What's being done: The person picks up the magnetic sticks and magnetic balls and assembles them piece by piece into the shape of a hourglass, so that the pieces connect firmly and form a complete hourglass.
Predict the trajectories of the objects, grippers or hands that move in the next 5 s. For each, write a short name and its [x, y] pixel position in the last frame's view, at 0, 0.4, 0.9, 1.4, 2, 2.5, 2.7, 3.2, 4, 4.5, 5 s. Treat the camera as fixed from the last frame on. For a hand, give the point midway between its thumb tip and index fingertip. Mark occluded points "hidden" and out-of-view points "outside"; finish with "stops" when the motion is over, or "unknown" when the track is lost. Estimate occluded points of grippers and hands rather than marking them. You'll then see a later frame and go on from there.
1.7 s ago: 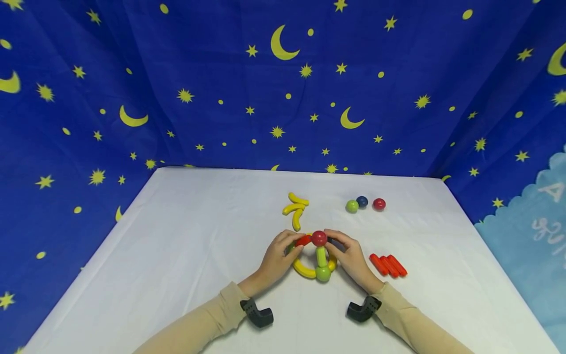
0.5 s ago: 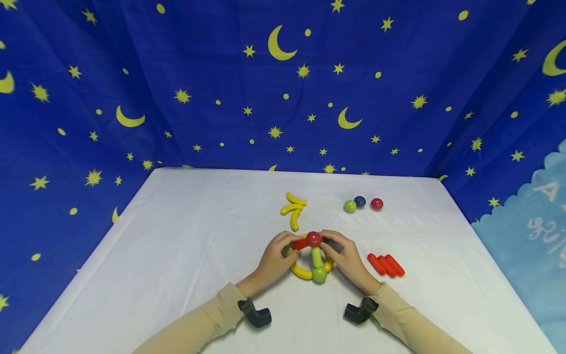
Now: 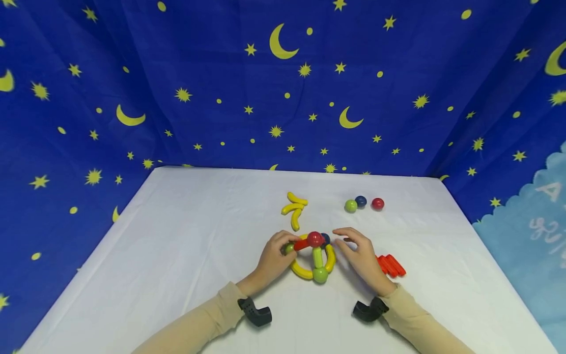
red magnetic stick: [396, 265] [398, 261] [401, 256] [336, 219] [313, 223] [314, 228] stops
red magnetic stick: [388, 265] [388, 265] [388, 265] [388, 265] [388, 265] [388, 262] [388, 260] [388, 257] [326, 230] [328, 227] [331, 232]
right hand: [333, 237] [383, 250] [397, 254] [336, 218] [310, 222] [341, 228] [372, 245] [382, 250] [327, 222] [327, 215] [373, 199]

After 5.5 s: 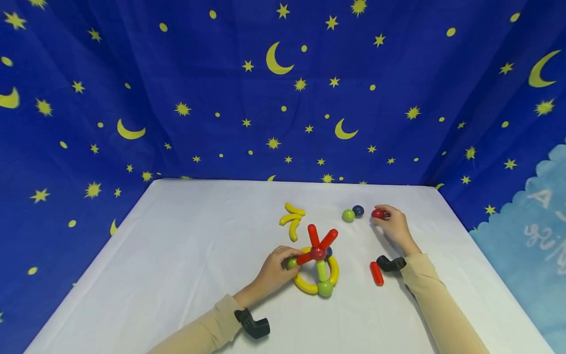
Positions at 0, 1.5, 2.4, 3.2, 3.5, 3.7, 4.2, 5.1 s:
red magnetic ball: [378, 214] [306, 222] stops
green magnetic ball: [348, 215] hidden [342, 219] [340, 225] [335, 219] stops
left hand: [300, 261] [300, 255] [305, 224] stops
right hand: [372, 212] [315, 208] [339, 219] [331, 226] [328, 222] [330, 213] [310, 206] [295, 231]

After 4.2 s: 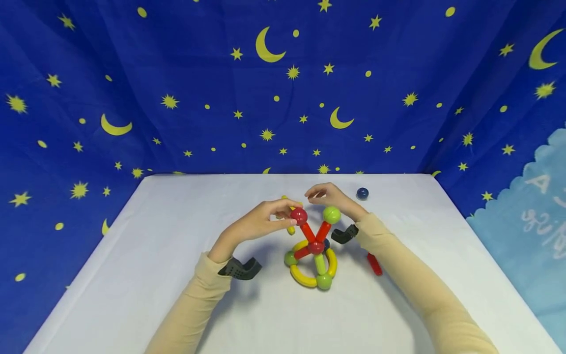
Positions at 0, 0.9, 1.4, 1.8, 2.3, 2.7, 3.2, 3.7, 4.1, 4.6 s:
red magnetic stick: [374, 265] [374, 265] [374, 265] [374, 265] [374, 265] [374, 265] [375, 263] [335, 244] [325, 249] [323, 252]
red magnetic ball: [299, 216] [299, 217] [298, 219] [297, 219] [295, 220] [296, 219] [295, 223] [293, 229] stops
curved yellow magnetic stick: [291, 229] [291, 229] [309, 198] [315, 197] [317, 209] [305, 212] stops
left hand: [298, 217] [298, 218] [296, 220] [296, 217] [295, 213] [296, 216] [293, 223] [288, 231] [287, 234] [292, 227]
right hand: [306, 200] [291, 225] [311, 202] [318, 201] [317, 210] [335, 201] [364, 255] [336, 242] [321, 250] [342, 211]

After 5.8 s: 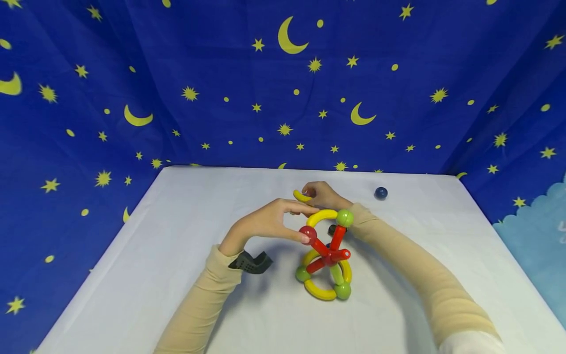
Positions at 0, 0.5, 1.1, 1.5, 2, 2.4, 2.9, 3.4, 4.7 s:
dark blue magnetic ball: [380, 194] [380, 194] [380, 194] [380, 194] [380, 194] [380, 194] [380, 194] [383, 192] [360, 253]
curved yellow magnetic stick: [302, 198] [333, 195] [376, 220] [371, 227] [374, 230] [375, 231] [368, 247] [357, 232] [357, 232]
right hand: [302, 199] [332, 195] [363, 214] [360, 218] [362, 219] [363, 221] [358, 236] [376, 191] [343, 258]

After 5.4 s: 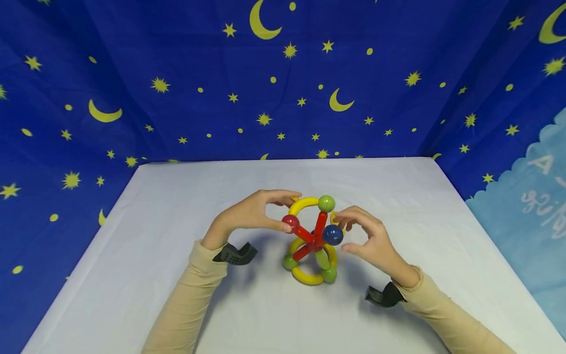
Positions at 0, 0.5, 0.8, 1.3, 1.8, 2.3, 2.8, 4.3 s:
curved yellow magnetic stick: [334, 217] [336, 218] [347, 208] [342, 216] [344, 215] [345, 215] stops
curved yellow magnetic stick: hidden hidden hidden hidden hidden hidden [288, 200] [308, 241]
left hand: [295, 214] [294, 215] [294, 215] [294, 215] [295, 214] [294, 204] [283, 203] [311, 236]
right hand: [331, 226] [335, 219] [344, 205] [338, 210] [341, 210] [333, 207] [334, 206] [331, 210]

